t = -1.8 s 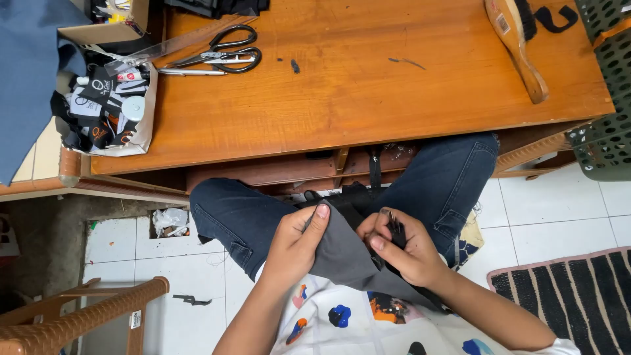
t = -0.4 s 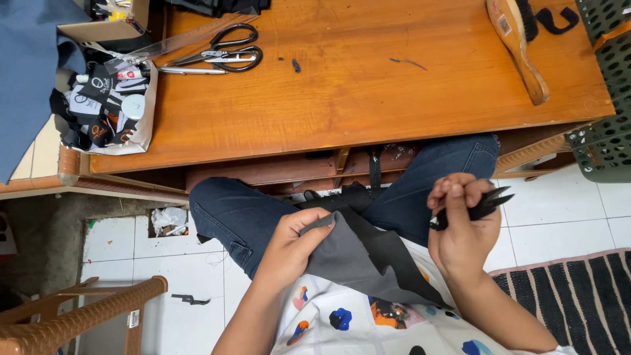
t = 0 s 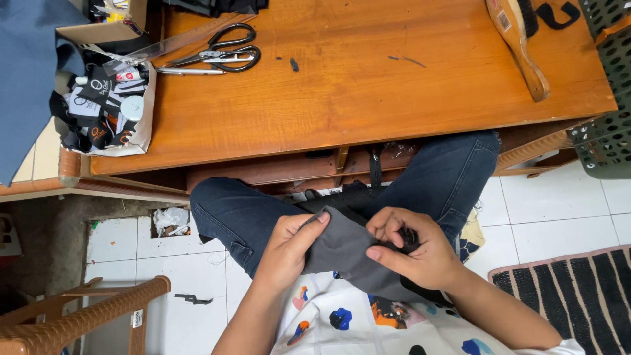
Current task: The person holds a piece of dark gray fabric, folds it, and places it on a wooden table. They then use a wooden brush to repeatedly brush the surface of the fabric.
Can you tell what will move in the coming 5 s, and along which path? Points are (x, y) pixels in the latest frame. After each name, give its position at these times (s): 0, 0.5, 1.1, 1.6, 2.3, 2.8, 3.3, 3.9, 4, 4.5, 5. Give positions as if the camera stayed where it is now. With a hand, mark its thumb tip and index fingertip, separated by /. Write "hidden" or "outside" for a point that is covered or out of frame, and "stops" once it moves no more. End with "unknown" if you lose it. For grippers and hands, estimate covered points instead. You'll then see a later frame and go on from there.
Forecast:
dark gray fabric piece: (353, 252) (359, 244) (358, 263) (355, 271) (366, 269) (368, 268) (367, 267) (367, 264) stops
small black thread snips: (408, 239) (459, 246) (443, 254) (391, 229) hidden hidden hidden hidden hidden hidden hidden
left hand: (326, 215)/(334, 243) (330, 230)/(335, 231) (368, 271)/(349, 247) (349, 266)/(307, 251) (362, 258)/(340, 249) (362, 253)/(342, 257) (361, 253)/(345, 249) (362, 249)/(336, 241) (361, 248)/(334, 241) (362, 245)/(332, 241) (366, 246)/(340, 234)
right hand: (369, 249)/(401, 250) (403, 243)/(446, 255) (392, 256)/(426, 267) (398, 241)/(378, 235) (392, 251)/(398, 255) (388, 253)/(395, 256) (385, 246)/(386, 248) (382, 238)/(385, 244) (380, 238)/(380, 242) (380, 235)/(383, 241) (378, 233)/(377, 238)

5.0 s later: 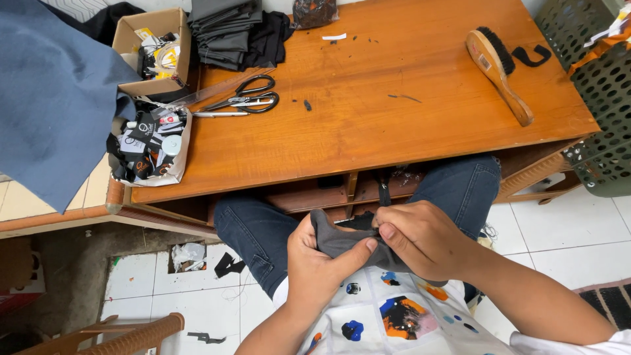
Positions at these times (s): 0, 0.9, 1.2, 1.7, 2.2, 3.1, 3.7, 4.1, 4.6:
left hand: (374, 241)/(351, 231) (366, 234)/(346, 229) (366, 234)/(348, 226) (365, 232)/(343, 232) (368, 234)/(338, 242) (370, 234)/(335, 244) (370, 234)/(337, 244) stops

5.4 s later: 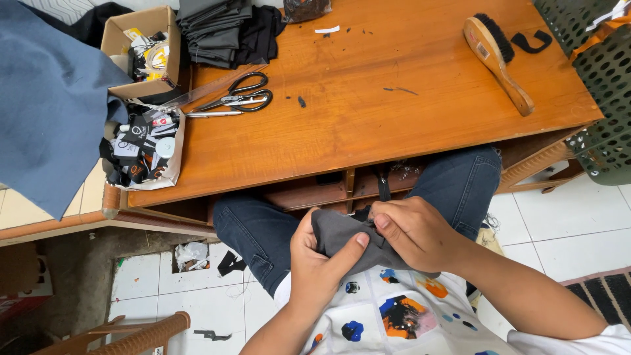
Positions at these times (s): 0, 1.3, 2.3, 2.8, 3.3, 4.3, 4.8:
left hand: (364, 234)/(344, 234) (367, 232)/(339, 235) (372, 235)/(344, 233) (361, 228)/(362, 225) (363, 227)/(363, 222) (348, 220)/(358, 225) (353, 222)/(361, 226)

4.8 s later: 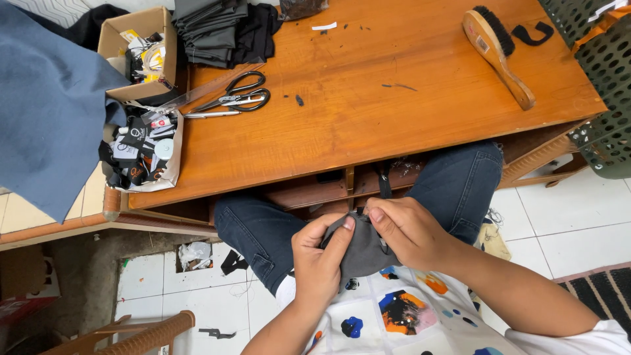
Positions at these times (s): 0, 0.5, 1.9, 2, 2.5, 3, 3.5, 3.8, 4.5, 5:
left hand: (350, 221)/(358, 224) (360, 228)/(360, 222) (363, 227)/(364, 225) (362, 226)/(363, 225) (365, 229)/(366, 225) (365, 228)/(365, 225) (370, 231)/(369, 230) (357, 226)/(366, 234) (358, 225)/(356, 252) (356, 225)/(351, 253)

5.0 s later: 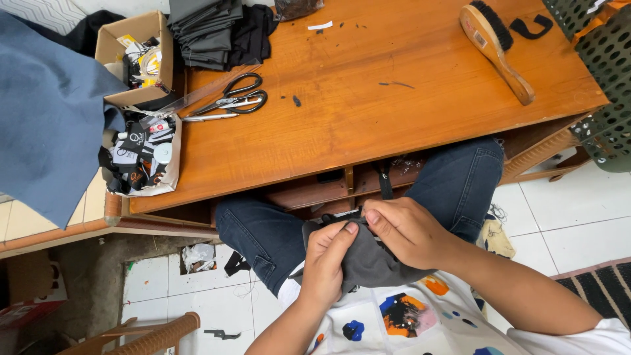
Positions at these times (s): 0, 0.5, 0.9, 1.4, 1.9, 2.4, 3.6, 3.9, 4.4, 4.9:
dark gray fabric piece: (369, 257) (369, 259) (369, 260) (369, 261) (370, 264) (371, 265) (354, 248) (347, 243) (316, 204) (324, 129)
small black thread snips: hidden hidden hidden hidden hidden hidden (394, 207) (410, 183) (405, 185) (359, 67)
left hand: (354, 226)/(349, 254) (357, 227)/(345, 257) (356, 228)/(340, 258) (361, 230)/(343, 260) (366, 231)/(342, 261) (368, 233)/(344, 261) (329, 220)/(338, 246) (308, 216)/(331, 228) (238, 165)/(253, 167) (256, 87)/(232, 67)
right hand: (369, 213)/(385, 233) (368, 215)/(386, 234) (367, 217)/(385, 235) (367, 217)/(385, 236) (368, 217)/(384, 236) (369, 217)/(387, 236) (366, 223)/(360, 215) (391, 179)/(380, 198) (389, 199)/(385, 190) (358, 72)/(363, 21)

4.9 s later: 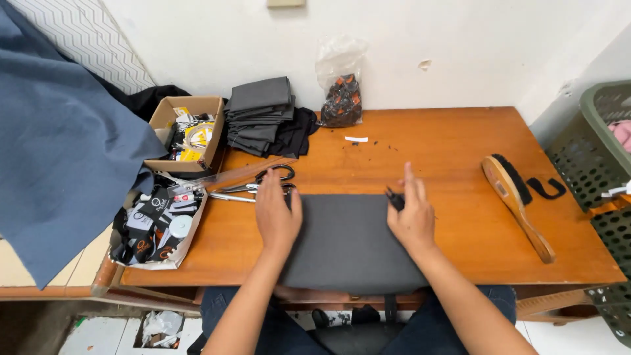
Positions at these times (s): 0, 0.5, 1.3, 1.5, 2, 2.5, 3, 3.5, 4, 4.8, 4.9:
dark gray fabric piece: (347, 242) (359, 250) (358, 250) (359, 249) (352, 254) stops
small black thread snips: (395, 199) (399, 223) (394, 229) (414, 241) (410, 251) stops
left hand: (295, 193)/(278, 172) (320, 228)/(297, 204) (318, 229)/(289, 206) (320, 230)/(270, 206) (308, 226)/(285, 207) (302, 231)/(294, 216) (287, 220)/(287, 211) (284, 210)/(286, 213) (277, 213)/(293, 202) (275, 229)/(292, 216) (275, 228)/(290, 217)
right hand: (392, 202)/(407, 164) (402, 226)/(395, 209) (396, 228)/(384, 205) (413, 233)/(404, 214) (415, 253)/(398, 227) (408, 249)/(399, 235) stops

